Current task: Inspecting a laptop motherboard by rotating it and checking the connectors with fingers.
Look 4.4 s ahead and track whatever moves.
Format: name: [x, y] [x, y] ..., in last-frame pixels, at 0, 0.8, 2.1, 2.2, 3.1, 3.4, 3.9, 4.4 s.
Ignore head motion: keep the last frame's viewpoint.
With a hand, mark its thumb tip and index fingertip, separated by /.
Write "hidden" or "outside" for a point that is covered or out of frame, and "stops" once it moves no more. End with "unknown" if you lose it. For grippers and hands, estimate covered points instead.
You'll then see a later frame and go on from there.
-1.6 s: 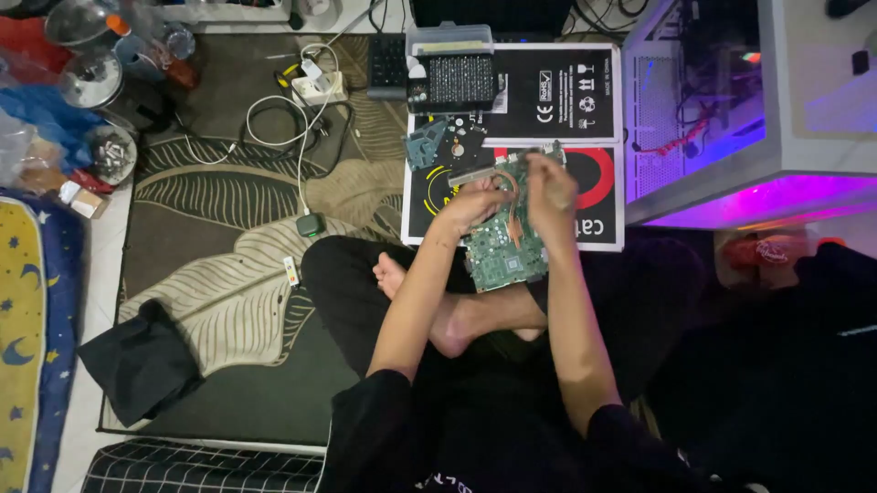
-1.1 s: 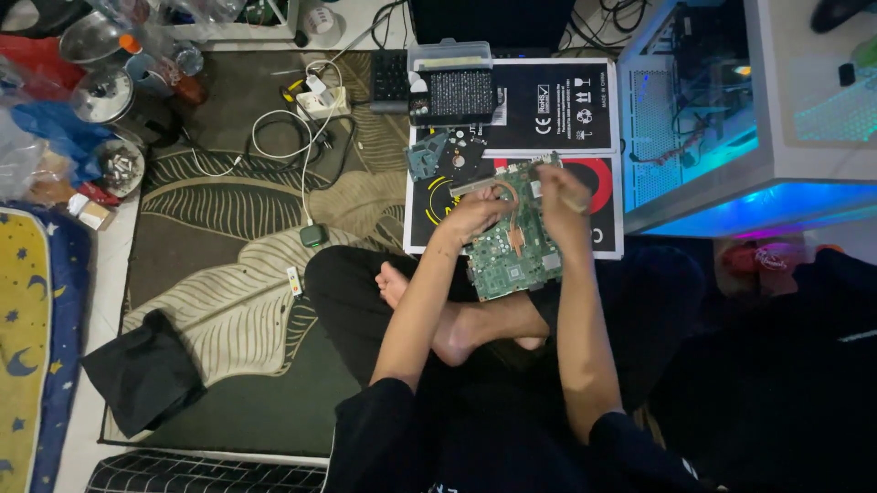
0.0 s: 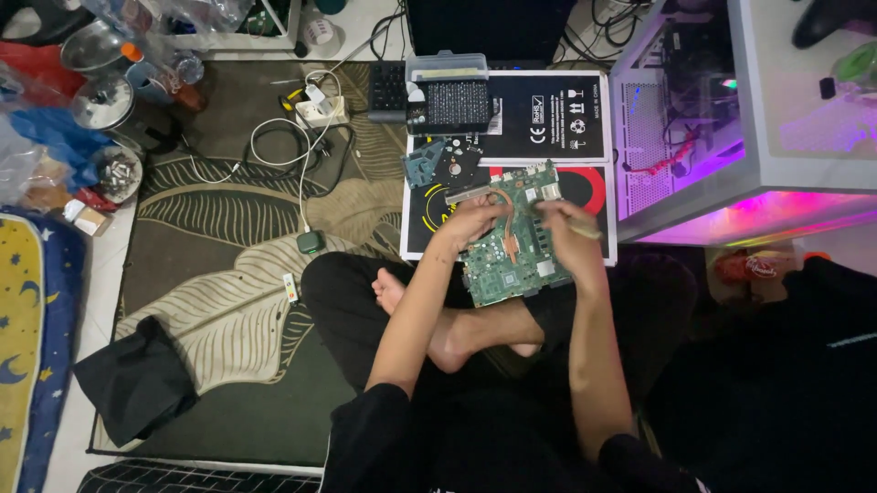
green laptop motherboard: [513, 236] [510, 233] [534, 216] [541, 219] [515, 225] [507, 224] [514, 220] [513, 218]
small wooden-handled brush: [571, 223] [552, 235] [616, 273] [627, 274] [606, 250] [585, 241] [592, 241] [618, 241]
left hand: [516, 209]/[487, 209] [518, 204]/[490, 207] [567, 246]/[575, 197] [578, 255]/[589, 205] [559, 279]/[567, 270] [555, 271]/[560, 263] [560, 268]/[569, 247] [556, 272]/[568, 251]
right hand: [550, 211]/[536, 204] [532, 224]/[519, 217] [602, 233]/[586, 220] [613, 237]/[596, 224] [578, 228]/[575, 222] [559, 227]/[565, 212] [575, 219]/[573, 205] [604, 221]/[575, 225]

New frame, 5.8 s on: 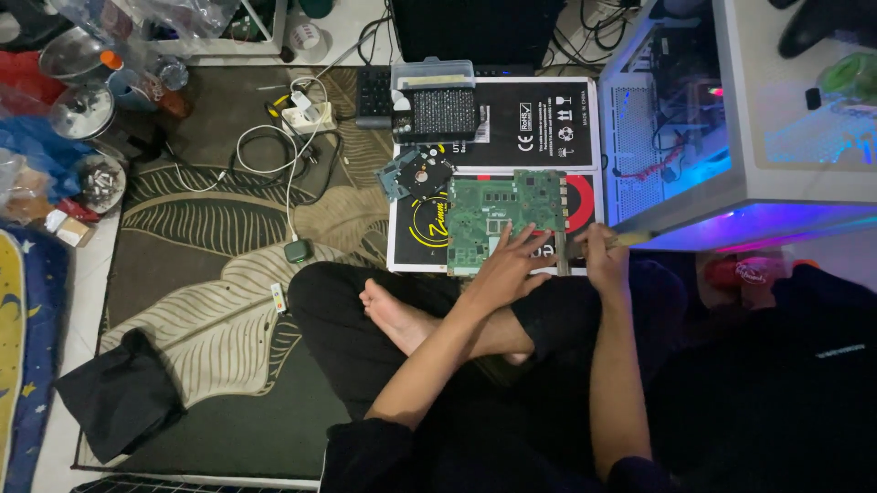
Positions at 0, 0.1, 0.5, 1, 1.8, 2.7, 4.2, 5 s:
left hand: [549, 278]/[556, 262] [548, 278]/[556, 261] [550, 277]/[558, 262] [549, 279]/[557, 264] [559, 289]/[556, 266] [565, 281]/[559, 247] stops
right hand: [591, 227]/[575, 242] [589, 228]/[574, 243] [585, 238]/[575, 259] [593, 231]/[576, 246] [596, 230]/[578, 243] [595, 224]/[575, 238] [592, 222]/[575, 239] [589, 231]/[577, 253]

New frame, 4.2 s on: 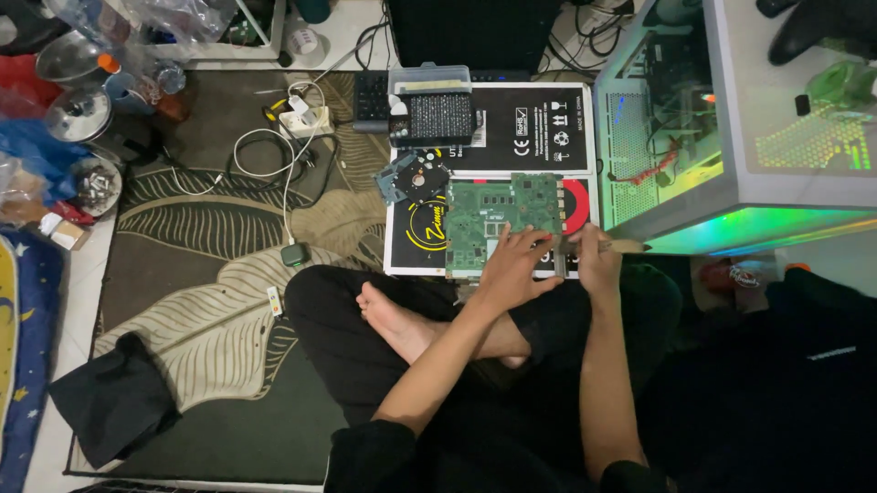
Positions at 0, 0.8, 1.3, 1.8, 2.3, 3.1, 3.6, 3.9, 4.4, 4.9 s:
right hand: [586, 226]/[569, 243] [582, 235]/[571, 257] [583, 229]/[569, 248] [589, 228]/[572, 246] [578, 238]/[567, 258] [585, 231]/[567, 245] [580, 239]/[570, 261] [580, 241]/[570, 265] [582, 225]/[568, 240] [580, 236]/[568, 252]

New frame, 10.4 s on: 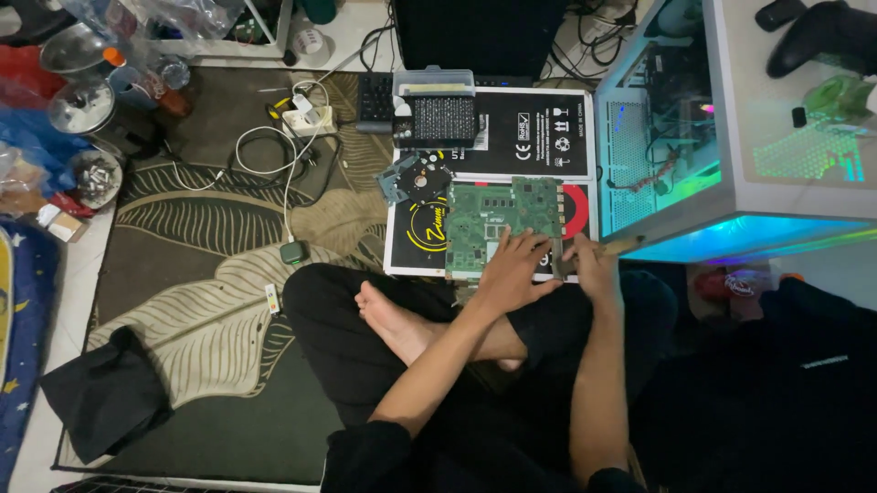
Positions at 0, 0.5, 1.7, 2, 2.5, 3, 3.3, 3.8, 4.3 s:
right hand: [577, 234]/[563, 253] [583, 232]/[567, 250] [585, 223]/[569, 243] [587, 213]/[567, 224] [580, 232]/[564, 247] [582, 226]/[565, 240] [577, 231]/[562, 248] [582, 221]/[561, 233] [582, 227]/[561, 241]

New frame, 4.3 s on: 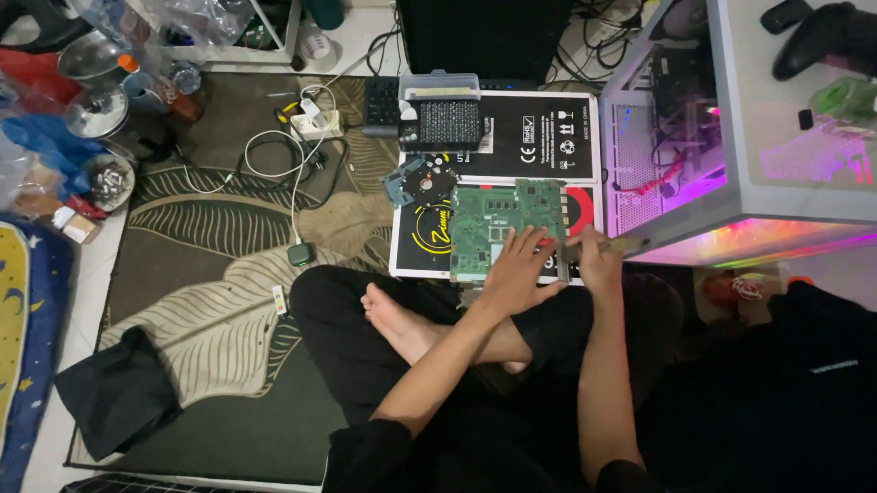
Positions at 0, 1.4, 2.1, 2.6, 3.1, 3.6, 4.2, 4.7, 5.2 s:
right hand: [587, 229]/[566, 243] [592, 228]/[572, 241] [591, 224]/[572, 236] [591, 228]/[573, 246] [589, 235]/[575, 251] [595, 226]/[577, 239] [589, 236]/[572, 253] [597, 214]/[576, 226] [594, 222]/[576, 231]

